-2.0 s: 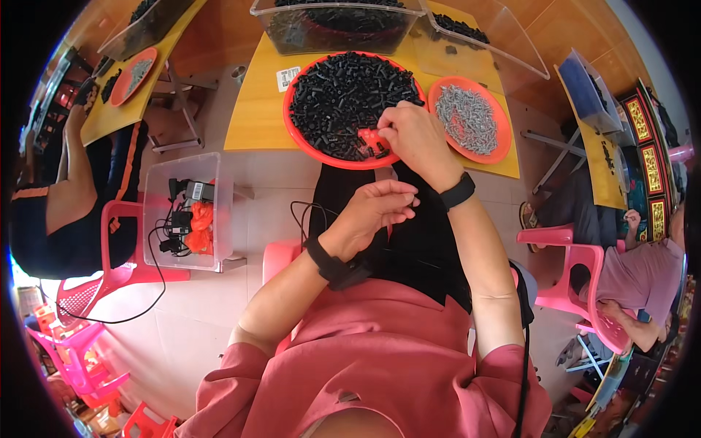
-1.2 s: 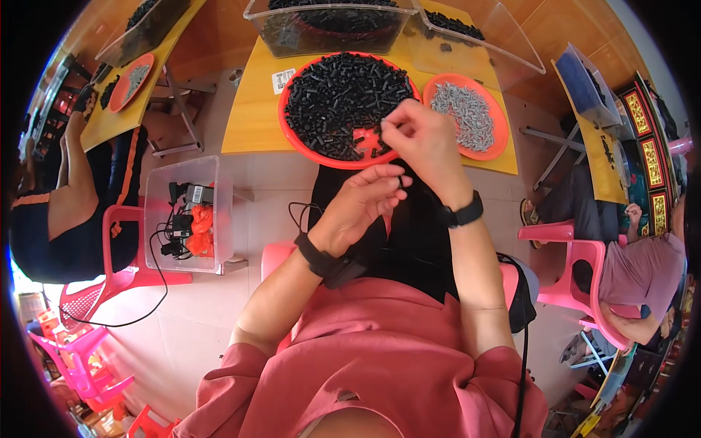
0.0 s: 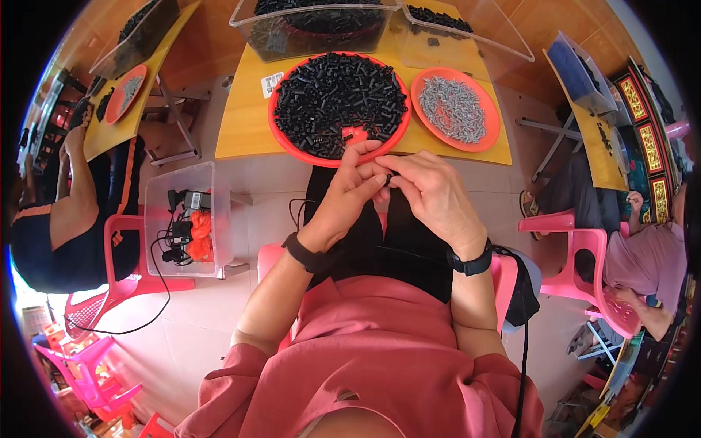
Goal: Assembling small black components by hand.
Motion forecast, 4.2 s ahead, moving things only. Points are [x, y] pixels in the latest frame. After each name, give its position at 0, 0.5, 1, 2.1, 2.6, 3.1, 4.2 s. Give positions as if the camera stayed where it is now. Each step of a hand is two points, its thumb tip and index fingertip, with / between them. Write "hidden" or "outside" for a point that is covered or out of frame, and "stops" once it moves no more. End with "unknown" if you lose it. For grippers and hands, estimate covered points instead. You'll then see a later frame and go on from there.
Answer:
small black plastic component: [388, 178] [384, 177] [365, 153] [355, 151] [353, 149] [360, 151] [344, 147]
left hand: [383, 177]/[379, 149] [380, 174]/[380, 158] [359, 156]/[366, 142] [345, 146]/[360, 142] [345, 150]/[357, 147] [352, 148]/[361, 145] [331, 143]/[337, 133]
right hand: [398, 181]/[387, 164] [394, 181]/[397, 175] [385, 152]/[380, 154] [359, 137]/[357, 132] [362, 147]/[361, 139] [369, 144]/[365, 139] [356, 154]/[356, 136]

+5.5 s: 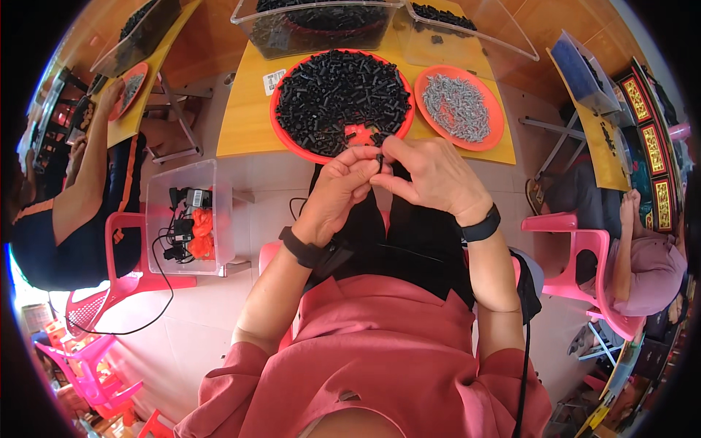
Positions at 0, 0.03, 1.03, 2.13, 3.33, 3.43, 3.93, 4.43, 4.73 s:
small black plastic component: [380, 163] [381, 164] [389, 191] hidden hidden hidden hidden hidden hidden
small black plastic component: hidden hidden hidden hidden [344, 143] [345, 143] [345, 144] [361, 151] [367, 151]
left hand: [373, 161]/[380, 152] [374, 163]/[381, 154] [357, 147]/[382, 162] [348, 147]/[364, 153] [331, 141]/[339, 130] [330, 141]/[339, 130] [333, 142]/[342, 128] [352, 146]/[361, 138] [360, 150]/[362, 136]
right hand: [382, 174]/[391, 155] [383, 176]/[393, 159] [387, 196]/[403, 191] [396, 111]/[395, 113] [374, 133]/[375, 131] [375, 134]/[376, 132] [368, 140]/[373, 140] [381, 149]/[376, 132] [385, 158]/[371, 127]

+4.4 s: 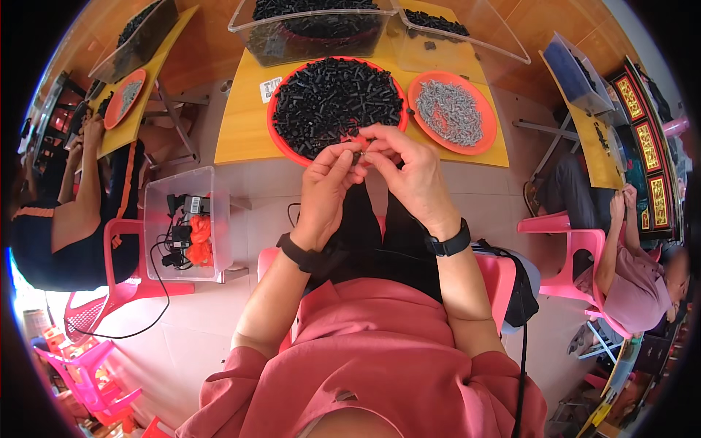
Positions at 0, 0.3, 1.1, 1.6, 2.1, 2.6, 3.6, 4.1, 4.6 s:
small black plastic component: [356, 157] [361, 156] [370, 165] [372, 153] [321, 134] [322, 135] [343, 145] stops
left hand: [347, 152]/[356, 144] [355, 156]/[357, 142] [367, 162]/[362, 149] [361, 159]/[369, 150] [309, 140]/[318, 133] [307, 140]/[316, 134] [328, 144]/[339, 138] stops
right hand: [375, 154]/[370, 138] [380, 163]/[366, 133] [382, 174]/[374, 151] [378, 161]/[381, 153] [372, 137]/[374, 134] [355, 140]/[353, 135] [353, 156]/[359, 147] [353, 157]/[364, 154] [352, 157]/[358, 156]

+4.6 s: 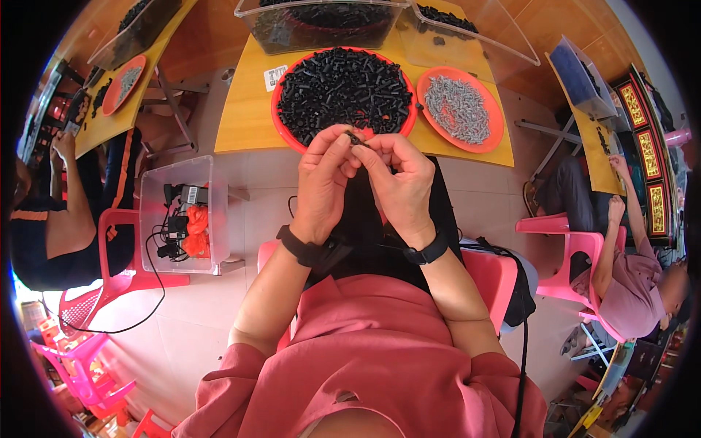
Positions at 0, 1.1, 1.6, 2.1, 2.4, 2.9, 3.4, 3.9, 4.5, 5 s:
small black plastic component: [353, 138] [355, 142] [359, 144] [358, 145] [357, 143] [359, 145] [361, 147] [381, 160] [392, 174] [390, 177]
left hand: [340, 138]/[347, 128] [344, 142]/[349, 130] [350, 146]/[355, 132] [348, 143]/[354, 130] [347, 143]/[352, 130] [347, 144]/[351, 129] [353, 146]/[357, 133] [369, 152]/[380, 149] [385, 166]/[393, 184] [379, 161]/[394, 180]
right hand: [360, 150]/[367, 150] [359, 154]/[362, 155] [363, 157]/[361, 159] [365, 160]/[361, 154] [367, 159]/[365, 155] [366, 160]/[372, 155] [364, 163]/[372, 159] [381, 176]/[392, 150] [390, 188]/[404, 170] [387, 190]/[401, 182]

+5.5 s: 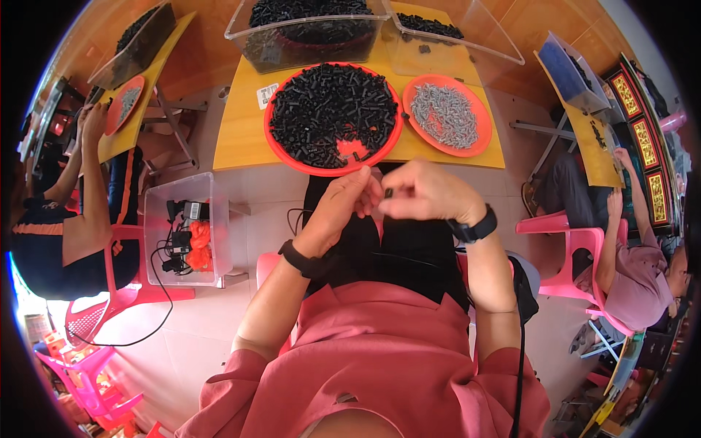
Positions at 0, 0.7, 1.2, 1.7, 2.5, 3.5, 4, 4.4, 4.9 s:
small black plastic component: hidden hidden hidden hidden hidden [375, 169] [377, 170] [368, 163] [311, 137]
left hand: [361, 166]/[377, 195] [385, 184]/[387, 203] [365, 167]/[368, 166] [359, 165]/[363, 163] [379, 201]/[379, 199] [366, 169]/[374, 166] [368, 168]/[371, 171] [363, 167]/[369, 161] [300, 142]/[306, 132]
right hand: [386, 203]/[395, 200] [359, 119]/[373, 116] [363, 130]/[364, 127] [368, 145]/[365, 141] [321, 148]/[323, 145] [389, 171]/[386, 164] [382, 177]/[383, 164] [376, 167]/[373, 166] [357, 152]/[361, 147]

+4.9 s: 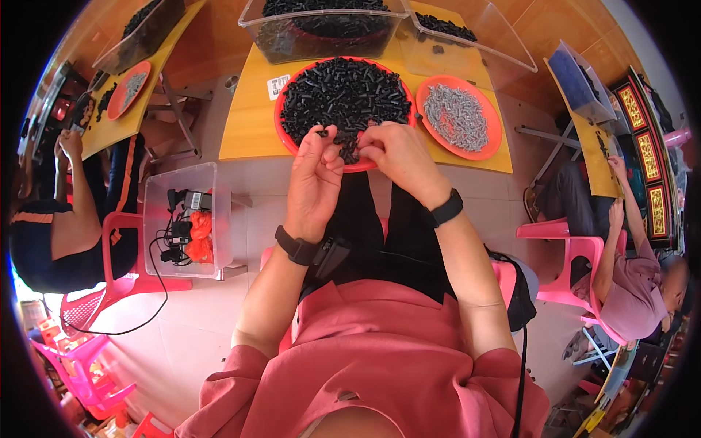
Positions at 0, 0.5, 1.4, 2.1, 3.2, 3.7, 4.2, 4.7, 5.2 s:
small black plastic component: [322, 132] [323, 133] [323, 133] [341, 140] [365, 156] [370, 163] [373, 159] [385, 174] [393, 187]
left hand: [310, 137]/[318, 127] [307, 136]/[318, 127] [310, 137]/[319, 128] [328, 139]/[336, 129] [356, 152]/[365, 146] [361, 156]/[362, 145] [364, 158]/[375, 165] [378, 170]/[386, 184] [383, 180]/[388, 195]
right hand: [367, 150]/[371, 145] [366, 144]/[365, 142] [385, 122]/[386, 117] [365, 149]/[371, 150] [375, 160]/[381, 135] [373, 179]/[374, 151] [373, 173]/[377, 150] [385, 186]/[401, 167] [389, 201]/[409, 188]

